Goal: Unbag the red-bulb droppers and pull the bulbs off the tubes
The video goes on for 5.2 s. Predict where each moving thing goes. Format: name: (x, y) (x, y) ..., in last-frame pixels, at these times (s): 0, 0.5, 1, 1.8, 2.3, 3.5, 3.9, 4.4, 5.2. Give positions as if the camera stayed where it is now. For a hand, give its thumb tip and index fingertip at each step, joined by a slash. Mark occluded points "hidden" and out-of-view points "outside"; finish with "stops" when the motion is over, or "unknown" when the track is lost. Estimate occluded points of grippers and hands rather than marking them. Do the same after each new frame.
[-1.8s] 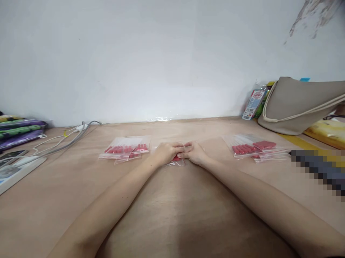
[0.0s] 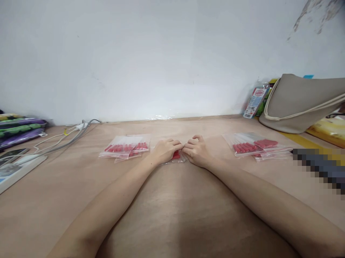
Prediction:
clear zip bag: (173, 156) (171, 154) (170, 154) (170, 156) (169, 155) (169, 153) stops
bunch of red-bulb droppers: hidden hidden hidden (176, 157) (177, 155) (194, 145) (204, 137) (198, 147) (199, 147)
left hand: (179, 149)/(180, 151) (174, 144)/(178, 144) (169, 161)/(168, 147) (170, 161)/(169, 148) (169, 161)/(168, 148) (168, 159)/(166, 151) stops
right hand: (184, 150)/(183, 155) (189, 154)/(183, 154) (179, 153)/(177, 152) (178, 163)/(176, 154) (178, 154)/(178, 153) (199, 144)/(199, 143) (206, 139)/(205, 138) (202, 143)/(198, 145) (207, 147)/(208, 147)

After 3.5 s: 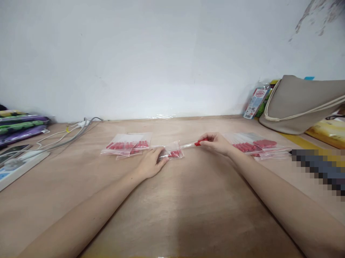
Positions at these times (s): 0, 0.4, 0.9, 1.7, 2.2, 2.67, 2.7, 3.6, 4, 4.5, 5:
clear zip bag: (169, 152) (169, 149) (169, 149) (169, 150) (169, 150) (171, 153) (172, 153) (174, 160) (170, 155) stops
bunch of red-bulb droppers: (194, 144) (204, 136) (198, 146) (199, 146) (199, 146) (200, 146) (199, 146) stops
bunch of red-bulb droppers: (172, 153) (172, 153) (172, 153) (172, 153) (172, 153) (172, 153) (172, 153) (184, 158) (206, 133) (203, 143) (206, 145)
left hand: (168, 158)/(166, 149) (166, 156)/(165, 150) (167, 156)/(165, 151) (167, 156)/(165, 150) (167, 156)/(165, 151) (169, 160)/(167, 151) (170, 161)/(168, 152) (171, 163)/(172, 154) (170, 160)/(163, 156) (173, 164)/(176, 153) (172, 162)/(174, 152)
right hand: (200, 143)/(199, 142) (206, 139)/(205, 137) (202, 142)/(198, 144) (207, 146)/(208, 147) (206, 145)/(204, 146) (205, 142)/(205, 143) (204, 142)/(203, 143) (187, 161)/(185, 159) (209, 135)/(210, 135) (200, 143)/(199, 146) (209, 142)/(206, 142)

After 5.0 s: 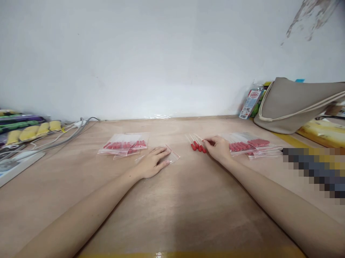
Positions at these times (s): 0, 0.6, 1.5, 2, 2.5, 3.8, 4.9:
clear zip bag: (167, 156) (168, 156) (151, 139) (155, 142) (150, 140) stops
clear zip bag: (238, 143) (238, 143) (238, 143) (233, 143) (228, 136) (172, 161) (171, 162)
left hand: (169, 161)/(172, 152) (166, 153)/(167, 149) (155, 144)/(154, 143) (157, 146)/(156, 140) (162, 150)/(161, 147) (170, 155)/(171, 150) (174, 151)/(179, 150)
right hand: (205, 141)/(202, 141) (184, 159)/(181, 151) (182, 159)/(182, 158) (238, 153)/(231, 149) (228, 138)/(229, 138) (182, 160)/(185, 153) (186, 161)/(183, 157)

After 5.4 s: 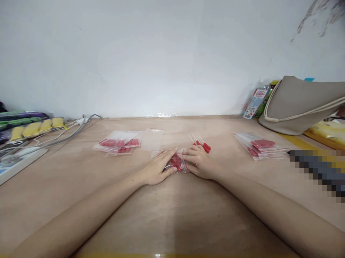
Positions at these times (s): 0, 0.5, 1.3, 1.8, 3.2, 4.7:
bunch of red-bulb droppers: hidden (176, 160) (181, 159) (182, 157) (187, 142) (188, 138)
left hand: (177, 169)/(178, 149) (176, 166)/(179, 149) (178, 163)/(181, 150) (178, 163)/(181, 149) (182, 136)/(184, 138) (174, 165)/(178, 153)
right hand: (184, 164)/(178, 159) (180, 171)/(177, 160) (182, 161)/(180, 159) (184, 160)/(183, 158) (189, 142)/(186, 140) (184, 159)/(183, 157)

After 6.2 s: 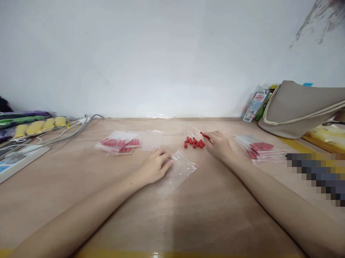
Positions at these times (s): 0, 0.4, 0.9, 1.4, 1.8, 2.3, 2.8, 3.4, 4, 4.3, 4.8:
clear zip bag: (174, 172) (172, 173) (154, 143) stops
clear zip bag: (259, 145) (259, 145) (235, 146) (207, 147) (181, 147) (181, 169) (182, 169) (182, 171) (184, 168) stops
left hand: (173, 161)/(172, 161) (166, 162)/(165, 161) (145, 138)/(151, 138) (148, 138)/(148, 137) (167, 132)/(170, 137) (177, 163)/(181, 161) (192, 171)/(194, 156) (192, 163)/(196, 165) (190, 161)/(192, 164) (187, 157)/(191, 159) (178, 174)/(183, 160)

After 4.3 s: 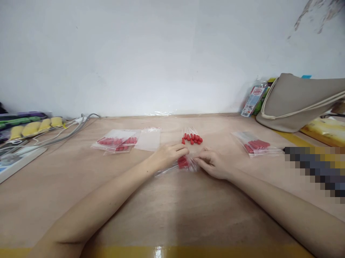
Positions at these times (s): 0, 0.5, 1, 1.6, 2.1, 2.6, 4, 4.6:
bunch of red-bulb droppers: hidden (180, 163) (181, 163) (199, 154) (214, 132) (204, 137) stops
bunch of red-bulb droppers: hidden hidden (178, 156) (179, 157) (180, 156) (179, 156) (183, 162) (190, 163)
left hand: (184, 154)/(188, 156) (176, 170)/(180, 157) (176, 170)/(180, 159) (175, 170)/(180, 159) (175, 169)/(181, 159) (175, 169)/(181, 159) (176, 174)/(179, 157) (176, 174)/(179, 158)
right hand: (196, 160)/(194, 165) (188, 167)/(185, 161) (185, 167)/(184, 164) (208, 156)/(204, 151) (213, 134)/(213, 131) (205, 142)/(202, 138) (187, 165)/(189, 162) (191, 168)/(193, 162)

